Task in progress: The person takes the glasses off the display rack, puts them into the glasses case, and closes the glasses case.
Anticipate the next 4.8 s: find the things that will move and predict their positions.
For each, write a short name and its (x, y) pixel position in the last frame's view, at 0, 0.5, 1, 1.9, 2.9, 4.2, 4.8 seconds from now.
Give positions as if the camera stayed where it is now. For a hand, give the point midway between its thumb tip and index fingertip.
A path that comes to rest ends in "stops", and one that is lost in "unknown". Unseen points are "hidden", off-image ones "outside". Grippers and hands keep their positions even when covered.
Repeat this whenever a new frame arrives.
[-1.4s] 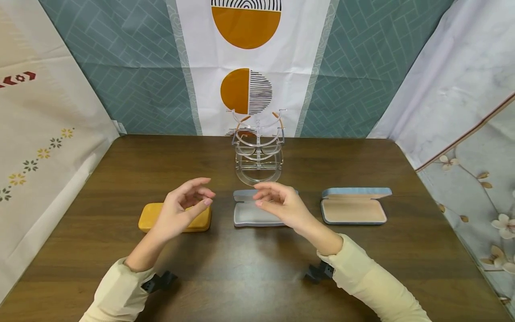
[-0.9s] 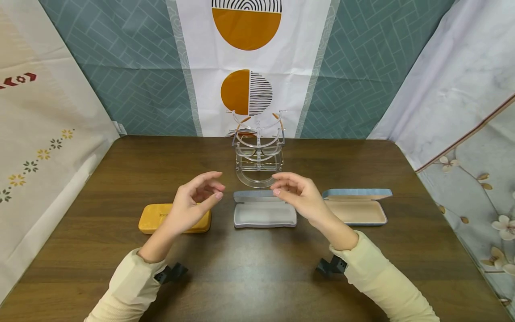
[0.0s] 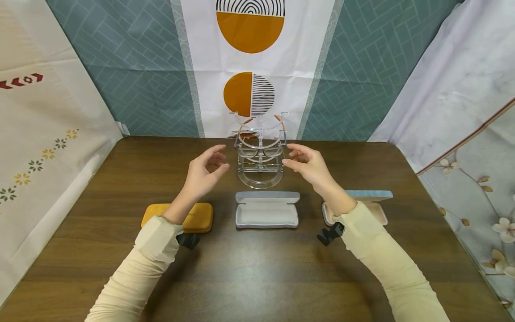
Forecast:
glasses with orange and gray temples: (261, 151) (261, 151) (261, 151) (261, 151) (261, 151) (260, 159) (261, 165)
left hand: (225, 156) (230, 146) (230, 141) (235, 142) (236, 142) (233, 152) (231, 158)
right hand: (283, 153) (282, 145) (282, 144) (283, 142) (285, 144) (282, 152) (284, 157)

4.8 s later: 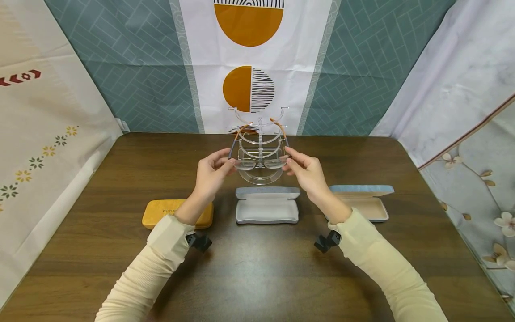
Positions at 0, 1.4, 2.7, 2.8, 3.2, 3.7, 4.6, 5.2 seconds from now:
glasses with orange and gray temples: (260, 161) (261, 184) (262, 192) stops
left hand: (230, 154) (228, 175) (229, 187) (229, 188) (232, 189) (233, 190) (235, 193) (236, 193)
right hand: (284, 153) (287, 173) (289, 181) (289, 182) (289, 182) (290, 182) stops

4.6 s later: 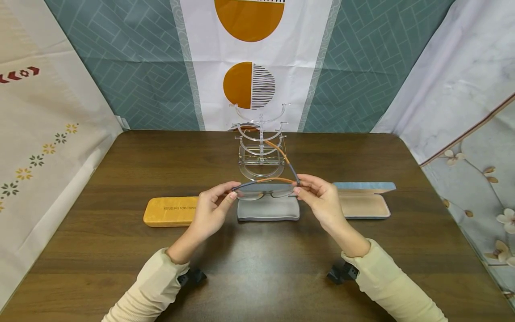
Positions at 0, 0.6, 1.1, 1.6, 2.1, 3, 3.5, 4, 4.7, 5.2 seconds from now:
left hand: (236, 191) (237, 191) (236, 190) (235, 189) (234, 189) (234, 187) (232, 185) (231, 182) (233, 190) (235, 198)

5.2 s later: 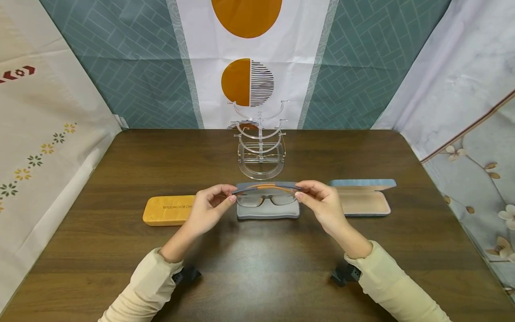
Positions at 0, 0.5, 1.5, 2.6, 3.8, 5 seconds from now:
left hand: (234, 196) (237, 201) (240, 203) (240, 201) (238, 202) (242, 177)
right hand: (293, 191) (293, 196) (293, 199) (292, 199) (292, 199) (292, 179)

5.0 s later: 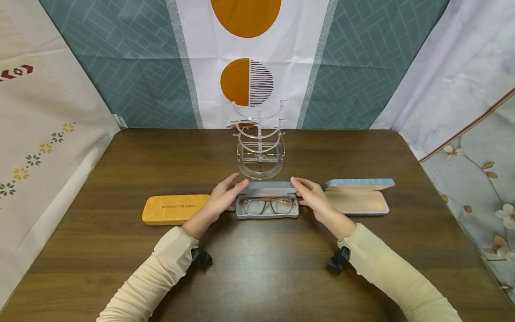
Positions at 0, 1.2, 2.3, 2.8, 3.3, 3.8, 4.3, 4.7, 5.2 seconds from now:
left hand: (241, 177) (247, 187) (247, 191) (246, 194) (246, 200) (246, 203) stops
right hand: (291, 179) (285, 185) (285, 190) (285, 193) (284, 200) (284, 204) (285, 207) stops

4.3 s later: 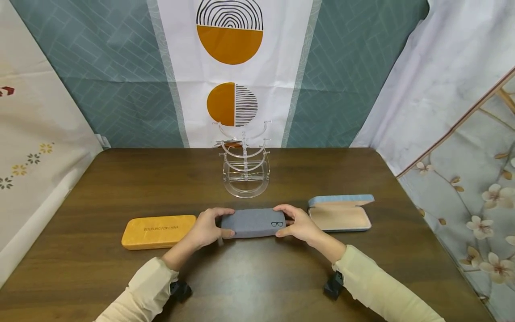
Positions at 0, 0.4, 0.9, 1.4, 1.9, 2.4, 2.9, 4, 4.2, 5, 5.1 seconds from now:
left hand: (232, 223) (231, 226) (232, 225) (229, 222) (223, 207) (218, 183) (216, 170) (219, 166) (220, 167) stops
right hand: (271, 223) (272, 225) (272, 225) (273, 222) (276, 205) (274, 184) (271, 173) (266, 167) stops

